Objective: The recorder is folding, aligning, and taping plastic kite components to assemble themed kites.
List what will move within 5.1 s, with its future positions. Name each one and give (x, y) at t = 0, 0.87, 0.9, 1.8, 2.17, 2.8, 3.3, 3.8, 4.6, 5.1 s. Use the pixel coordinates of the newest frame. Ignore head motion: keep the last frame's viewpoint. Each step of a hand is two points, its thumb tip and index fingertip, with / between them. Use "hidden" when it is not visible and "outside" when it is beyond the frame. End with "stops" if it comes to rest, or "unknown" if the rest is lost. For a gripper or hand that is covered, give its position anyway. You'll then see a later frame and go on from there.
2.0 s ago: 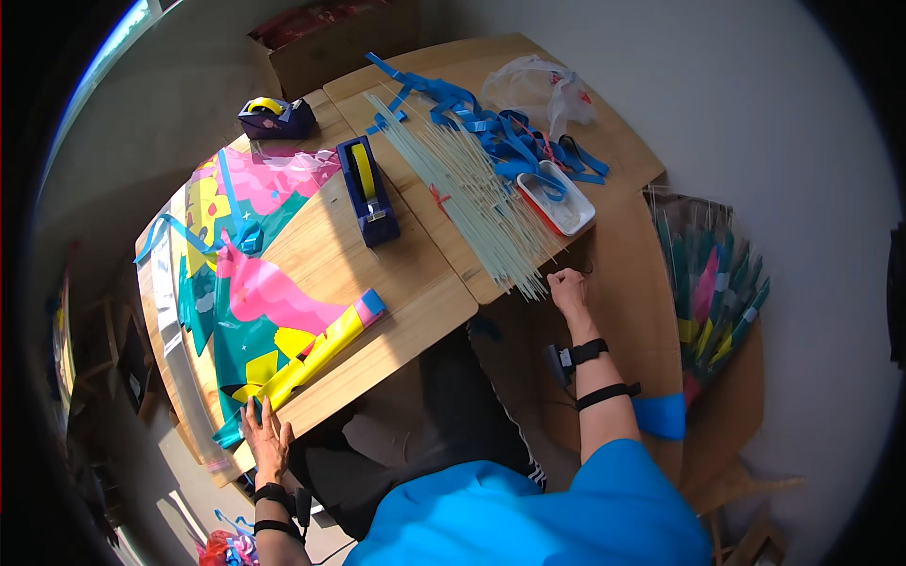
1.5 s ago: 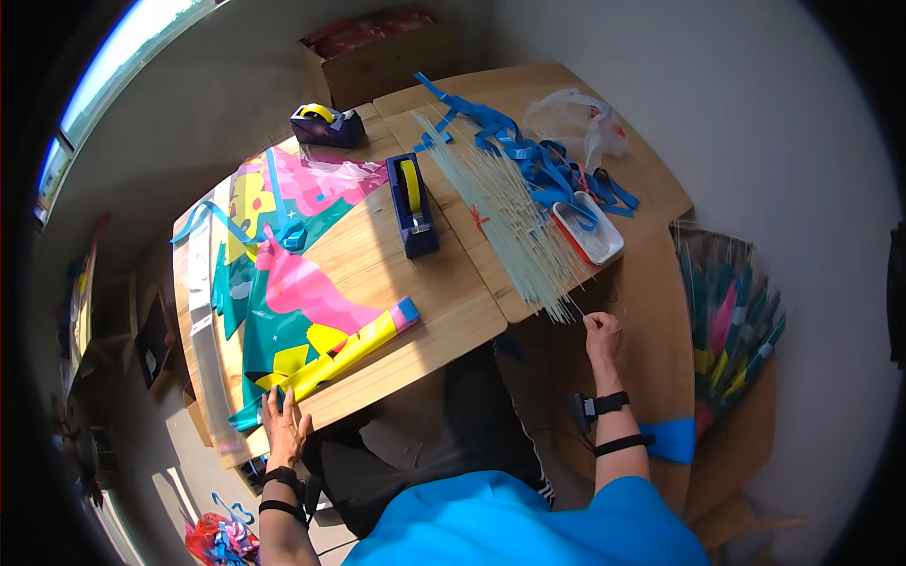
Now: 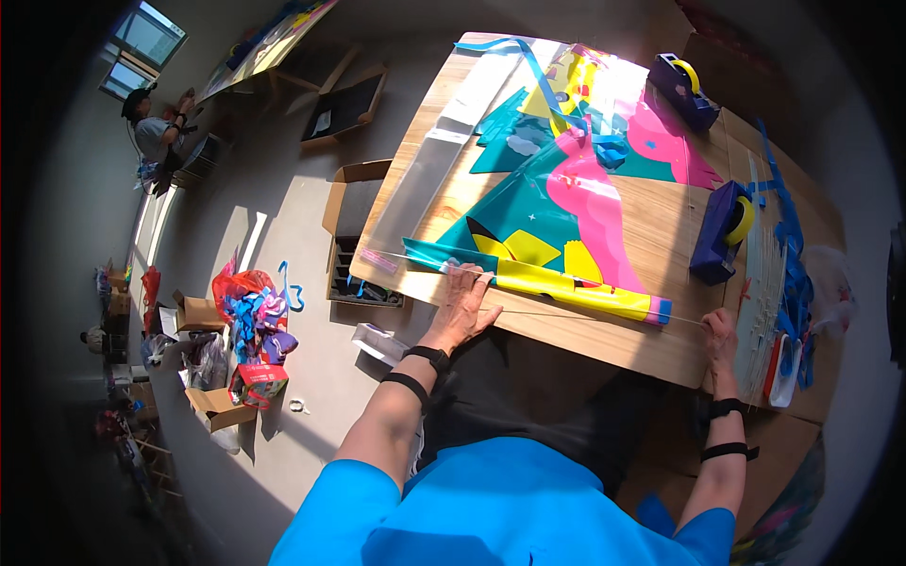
thin pale kite rod: (545, 299) (553, 285) (553, 285) (539, 284) (546, 281) (552, 282) (549, 283) (551, 281) (541, 280) (539, 279)
left hand: (500, 309)/(490, 275) (489, 300)/(493, 270) (491, 300)/(495, 270) (505, 306)/(505, 272) (504, 308)/(507, 273) (500, 308)/(504, 273) (496, 309)/(500, 273) (500, 309)/(504, 274) stops
right hand: (704, 324)/(707, 321) (665, 317)/(665, 310) (661, 316)/(661, 312) (660, 316)/(662, 310) (667, 308)/(670, 303) (721, 255)/(724, 267) (729, 253)/(726, 257) (708, 279)/(706, 281) (547, 291)/(535, 276) (542, 289)/(528, 275)

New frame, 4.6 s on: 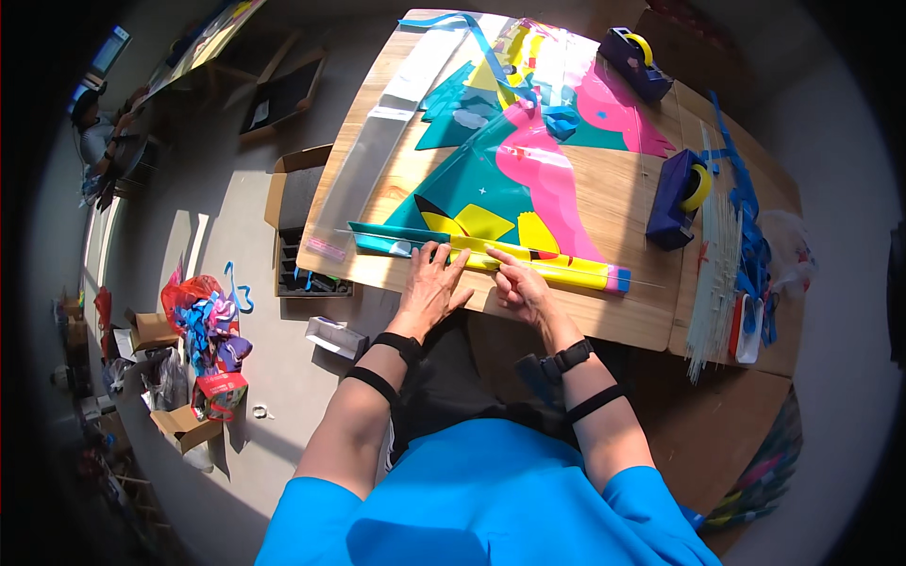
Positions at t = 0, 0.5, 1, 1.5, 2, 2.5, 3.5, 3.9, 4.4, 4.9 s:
teal, pink and yellow plastic kite: (498, 211) (498, 211) (498, 211) (498, 211) (496, 211) (490, 210) (495, 229) (490, 243) (501, 245) (506, 245)
thin pale kite rod: (495, 255) (493, 254) (494, 255) (494, 255) (493, 255) (498, 254) (491, 274) (493, 270) stops
blue ribbon kite tail: (561, 122) (561, 122) (561, 122) (561, 122) (561, 122) (561, 122) (567, 105) (594, 254) stops
right hand: (502, 266)/(488, 251) (497, 264)/(481, 251) (495, 265)/(482, 251) (504, 250)/(496, 238) (479, 245)/(501, 240) (521, 213)/(519, 205) (516, 139)/(515, 137) (546, 266)/(540, 254) (544, 269)/(542, 259) (592, 275)/(602, 266)

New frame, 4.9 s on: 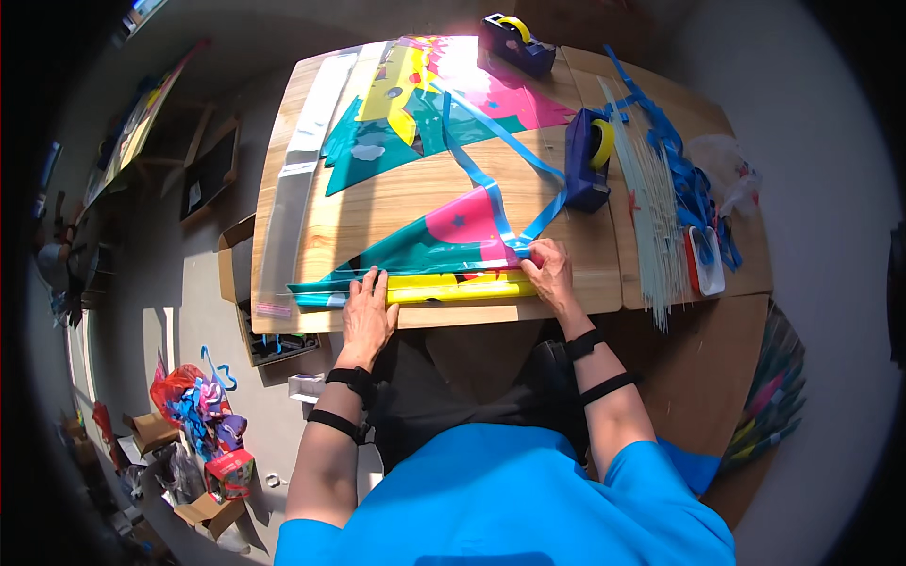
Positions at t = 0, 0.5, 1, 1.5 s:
blue ribbon kite tail: (521, 246) (556, 223) (532, 219) (574, 201)
right hand: (523, 260)/(530, 249) (576, 231)/(577, 236) (520, 229)/(524, 223) (617, 185)/(611, 178)

